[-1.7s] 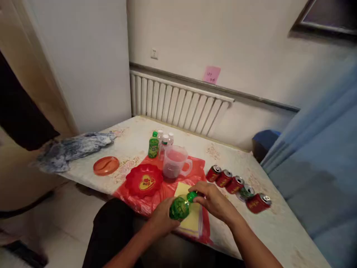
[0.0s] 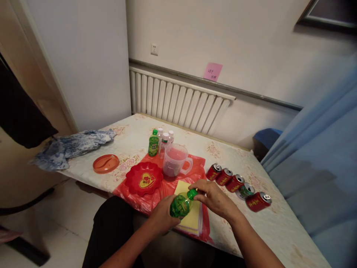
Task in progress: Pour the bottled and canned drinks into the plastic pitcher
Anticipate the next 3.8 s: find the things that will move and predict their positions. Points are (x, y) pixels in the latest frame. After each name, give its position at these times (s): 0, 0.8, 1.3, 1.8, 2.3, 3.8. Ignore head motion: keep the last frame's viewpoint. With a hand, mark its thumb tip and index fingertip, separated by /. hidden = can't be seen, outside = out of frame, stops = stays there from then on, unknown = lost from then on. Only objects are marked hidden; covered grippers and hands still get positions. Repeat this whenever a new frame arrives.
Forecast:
green tea bottle with green cap: (181, 205) (182, 206) (182, 206) (181, 204) (182, 203) (251, 198)
left hand: (179, 218)/(182, 201) (179, 220)/(182, 202) (180, 217)/(182, 201) (180, 217)/(182, 199) (181, 217)/(184, 199) (173, 194)/(172, 195)
right hand: (193, 197)/(188, 192) (196, 196)/(189, 193) (191, 196)/(194, 197) (193, 193)/(191, 183) (195, 199)/(193, 180) (250, 196)/(257, 193)

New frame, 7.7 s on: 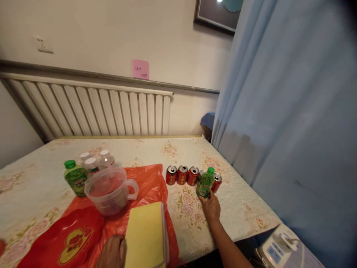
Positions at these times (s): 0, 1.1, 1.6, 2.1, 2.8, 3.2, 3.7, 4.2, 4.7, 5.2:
green tea bottle with green cap: (205, 184) (206, 184) (206, 186) (188, 189) stops
clear water bottle with green label band: (94, 170) (94, 170) (94, 170) (94, 170) (94, 170) (90, 185) (68, 200) (77, 197) (75, 199) (76, 202)
white bottle cap: (91, 162) (91, 162) (91, 162) (91, 162) (91, 162) (86, 163) (76, 167) (61, 172) (127, 208) (127, 231)
left hand: (124, 242)/(124, 242) (124, 241)/(124, 243) (121, 244)/(124, 249) (87, 239)/(97, 240) (63, 210)/(65, 214) (66, 207)/(71, 207) (73, 210)/(65, 195) (70, 210)/(66, 196) (69, 211)/(70, 196) (68, 214)/(71, 198)
right hand: (201, 196)/(208, 190) (201, 196)/(208, 191) (203, 199)/(209, 196) (179, 195)/(183, 190) (90, 173)/(88, 161) (88, 175)/(87, 172) (61, 187)/(56, 184) (61, 178)/(73, 169) (129, 212)/(136, 202) (136, 226)/(139, 214)

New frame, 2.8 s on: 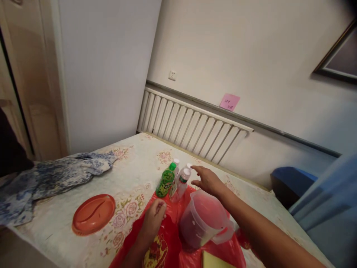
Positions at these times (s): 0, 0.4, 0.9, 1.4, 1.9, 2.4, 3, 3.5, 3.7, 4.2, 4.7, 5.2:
clear water bottle with green label band: (180, 185) (179, 189) (170, 196) (172, 195) (172, 197) (172, 201) (171, 205) (174, 209) (176, 211) (177, 212) stops
white bottle cap: (186, 172) (192, 174) (202, 178) (219, 184) (251, 263) outside outside stops
translucent plastic pitcher: (202, 220) (202, 220) (202, 220) (202, 220) (202, 220) (202, 220) (201, 218) (212, 211) (218, 212) (222, 212) (223, 210) (223, 206)
left hand: (167, 204)/(165, 209) (168, 202)/(167, 202) (170, 208)/(165, 187) (172, 208)/(167, 189) (173, 210)/(170, 192) (172, 213)/(171, 194) (170, 218)/(172, 197) (168, 225)/(173, 203) (168, 228)/(174, 205) (168, 231)/(174, 209) unknown
right hand: (193, 181)/(191, 167) (185, 179)/(181, 175) (182, 185)/(176, 179) (213, 188)/(211, 180) (242, 267)/(242, 253) outside/(221, 262) (228, 219)/(230, 235) (242, 198)/(249, 218) (243, 193)/(251, 213) (238, 186)/(251, 200) (233, 183)/(249, 193) (228, 181)/(246, 188)

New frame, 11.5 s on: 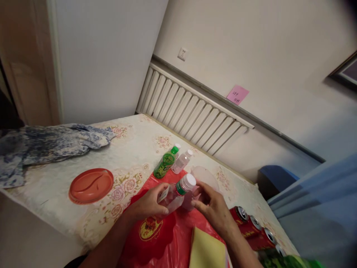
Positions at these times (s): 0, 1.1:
right hand: (191, 200)/(191, 183) (220, 239)/(221, 221)

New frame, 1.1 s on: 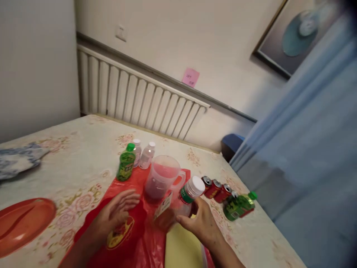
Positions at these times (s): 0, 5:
clear water bottle with green label band: (177, 205) (228, 201)
white bottle cap: (197, 185) (241, 190)
left hand: (132, 212)/(136, 194) (167, 238)/(167, 243)
right hand: (179, 217)/(180, 201) (211, 214)/(211, 203)

